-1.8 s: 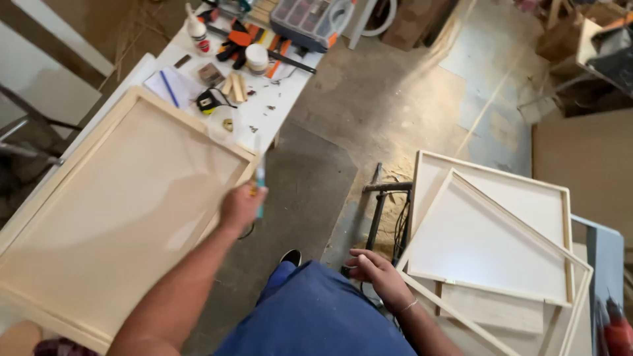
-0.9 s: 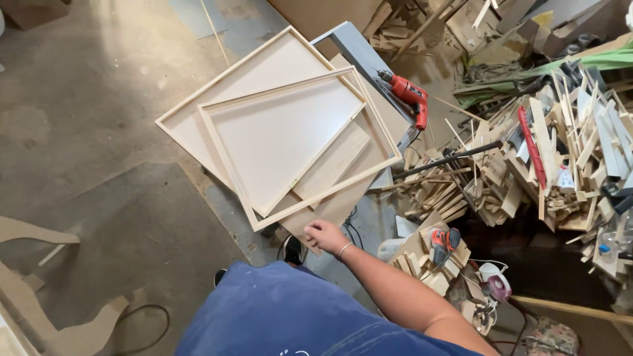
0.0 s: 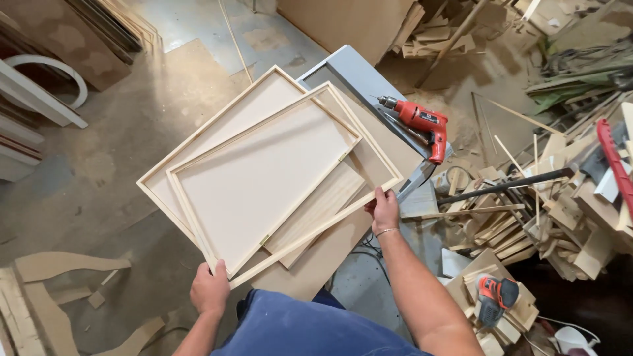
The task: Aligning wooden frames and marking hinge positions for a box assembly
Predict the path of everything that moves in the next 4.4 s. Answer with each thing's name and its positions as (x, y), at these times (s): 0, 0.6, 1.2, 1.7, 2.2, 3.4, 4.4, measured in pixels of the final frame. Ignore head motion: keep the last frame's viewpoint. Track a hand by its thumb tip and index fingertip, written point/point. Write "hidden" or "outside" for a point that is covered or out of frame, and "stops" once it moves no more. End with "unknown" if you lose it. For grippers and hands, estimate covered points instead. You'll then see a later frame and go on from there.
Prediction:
open rectangular wooden frame: (280, 180) (259, 174) (241, 185) (246, 200) (245, 202) (209, 221) (245, 216)
shallow wooden box with white panel and brass hinges: (249, 166) (249, 168) (236, 174) (245, 186) (247, 188) (203, 208) (235, 206)
short pine plank: (315, 215) (315, 215) (294, 260) (290, 275) (303, 287) (340, 252) (366, 201)
brown MDF board: (331, 213) (331, 213) (331, 213) (315, 206) (313, 215) (287, 200) (298, 174)
left hand: (219, 262)/(216, 277) (218, 259)/(213, 273) (199, 258)/(188, 263) (171, 244)/(163, 239) (163, 239)/(160, 234) (145, 293)/(136, 293) (211, 303)/(204, 308)
right hand: (378, 186)/(378, 195) (351, 174)/(358, 181) (342, 244)/(354, 246) (298, 298)/(303, 302) (313, 325)/(317, 335) (368, 250)/(372, 262) (399, 204)/(406, 213)

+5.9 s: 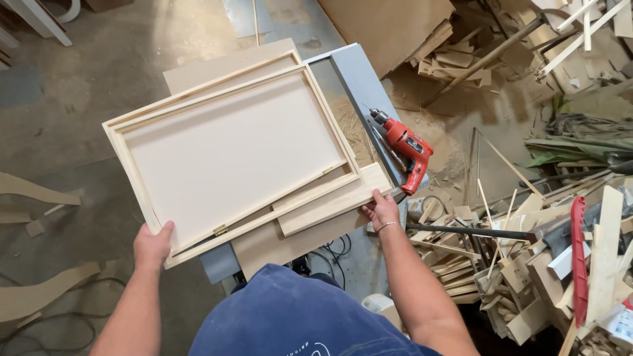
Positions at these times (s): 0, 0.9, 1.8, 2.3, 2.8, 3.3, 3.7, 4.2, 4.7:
open rectangular wooden frame: (234, 160) (236, 153) (236, 153) (236, 153) (231, 143) (218, 96) (216, 81) stops
shallow wooden box with white panel and brass hinges: (228, 146) (227, 140) (227, 140) (227, 140) (224, 133) (213, 91) (211, 75) stops
short pine plank: (333, 200) (314, 200) stops
left hand: (171, 222)/(158, 223) (245, 264)/(237, 287) (252, 276)/(232, 274) (181, 252)/(173, 260) (169, 219)/(161, 222) (151, 173)/(145, 176) (146, 156)/(141, 160) (143, 158)/(139, 162) (141, 160)/(133, 160)
right hand: (375, 189)/(375, 193) (360, 224)/(377, 222) (354, 222)/(371, 220) (355, 175)/(364, 167) (341, 151)/(350, 145) (328, 114)/(334, 111) (322, 101)/(329, 100) stops

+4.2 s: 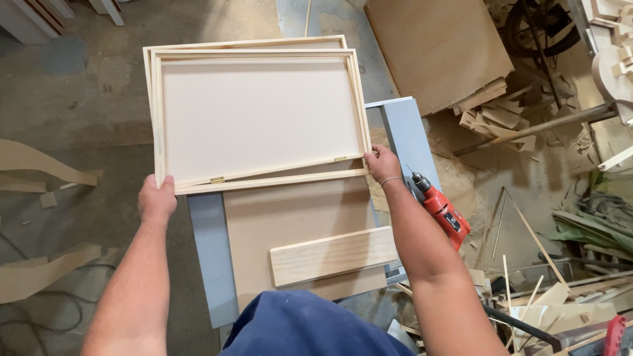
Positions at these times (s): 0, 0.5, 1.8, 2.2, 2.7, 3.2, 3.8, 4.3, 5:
open rectangular wooden frame: (260, 118) (260, 120) (270, 187) (264, 184) (253, 206) (266, 206) (280, 263) (282, 253) (282, 254)
left hand: (169, 177)/(164, 178) (166, 180)/(159, 177) (167, 266)/(165, 274) (160, 268)/(160, 275) (127, 254)/(124, 255) (162, 282)/(156, 297) (188, 332)/(178, 352) (189, 321)/(182, 342) (186, 317)/(180, 339)
right hand: (366, 154)/(370, 151) (364, 156)/(373, 149) (402, 213)/(403, 229) (403, 209)/(404, 227) (402, 199)/(398, 191) (400, 223)/(398, 239) (392, 272)/(396, 289) (395, 254)/(397, 254) (396, 254)/(394, 258)

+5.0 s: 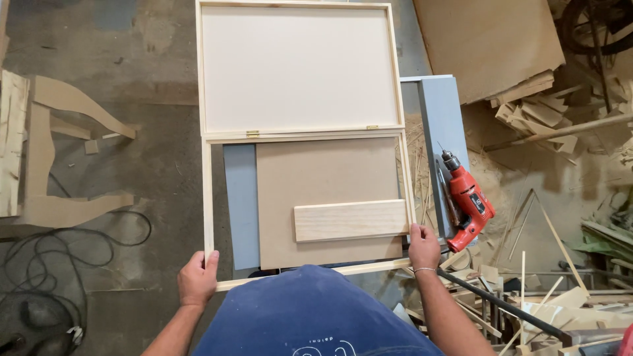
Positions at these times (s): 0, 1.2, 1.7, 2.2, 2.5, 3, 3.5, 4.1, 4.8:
short pine plank: (351, 220) (344, 186) (342, 156) (343, 154) stops
left hand: (214, 253)/(206, 271) (212, 251)/(218, 267) (213, 250)/(220, 264) (214, 251)/(219, 263) (211, 251)/(213, 257) (251, 210)/(238, 192) (329, 173)/(325, 135) (327, 171)/(323, 131) (324, 183)/(324, 140)
right hand: (415, 225)/(412, 231) (358, 200)/(358, 182) (356, 166)/(355, 153) (359, 162)/(365, 145) (396, 137)/(409, 126) (403, 130)/(403, 125) (404, 132)/(405, 129) (405, 138)/(406, 129) (410, 157)/(403, 157)

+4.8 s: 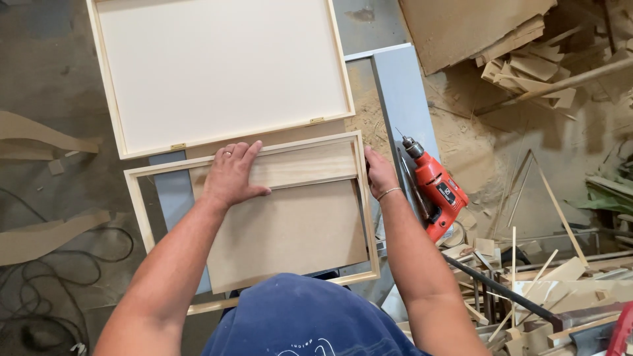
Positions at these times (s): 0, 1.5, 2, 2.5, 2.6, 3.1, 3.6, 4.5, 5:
open rectangular wooden frame: (257, 222) (217, 268) (204, 270) (212, 247) (223, 239) (245, 226) (261, 220) stops
short pine plank: (297, 165) (275, 133) (304, 167) (300, 160) (296, 155) stops
left hand: (266, 193)/(258, 144) (192, 253)/(173, 243) (177, 258)/(157, 252) (206, 186)/(187, 187) (222, 173)/(204, 175) (255, 153)/(238, 153) (287, 180)/(284, 140) stops
right hand: (367, 146)/(361, 147) (298, 147)/(284, 129) (264, 195)/(250, 190) (315, 176)/(320, 160) (313, 172)/(317, 157) (360, 154)/(365, 144) (360, 147)/(366, 137) (358, 139)/(359, 136) (356, 134)/(359, 136)

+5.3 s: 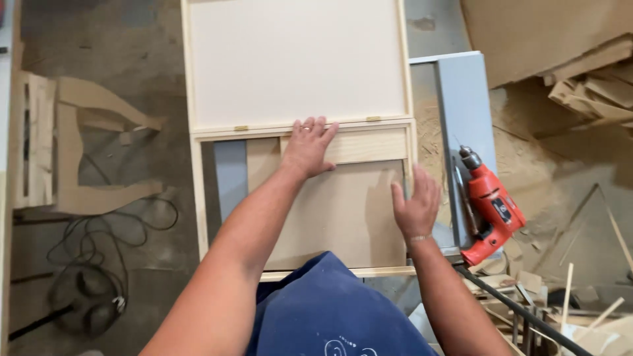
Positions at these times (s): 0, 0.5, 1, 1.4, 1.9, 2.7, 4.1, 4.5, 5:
open rectangular wooden frame: (304, 203) (307, 198) (306, 193) (299, 195) (303, 195) (298, 202) (293, 192) (293, 187) (294, 187)
left hand: (333, 168)/(336, 125) (333, 173)/(336, 128) (334, 169)/(336, 124) (333, 168)/(336, 124) (337, 169)/(335, 127) (338, 171)/(335, 127) (358, 159)/(344, 119) stops
right hand: (395, 182)/(413, 166) (313, 307)/(307, 312) (335, 273)/(327, 285) (335, 289)/(334, 295) (374, 208)/(378, 197) (325, 275)/(328, 271) (407, 130)/(414, 111) (405, 124)/(413, 106) (372, 120)/(374, 115)

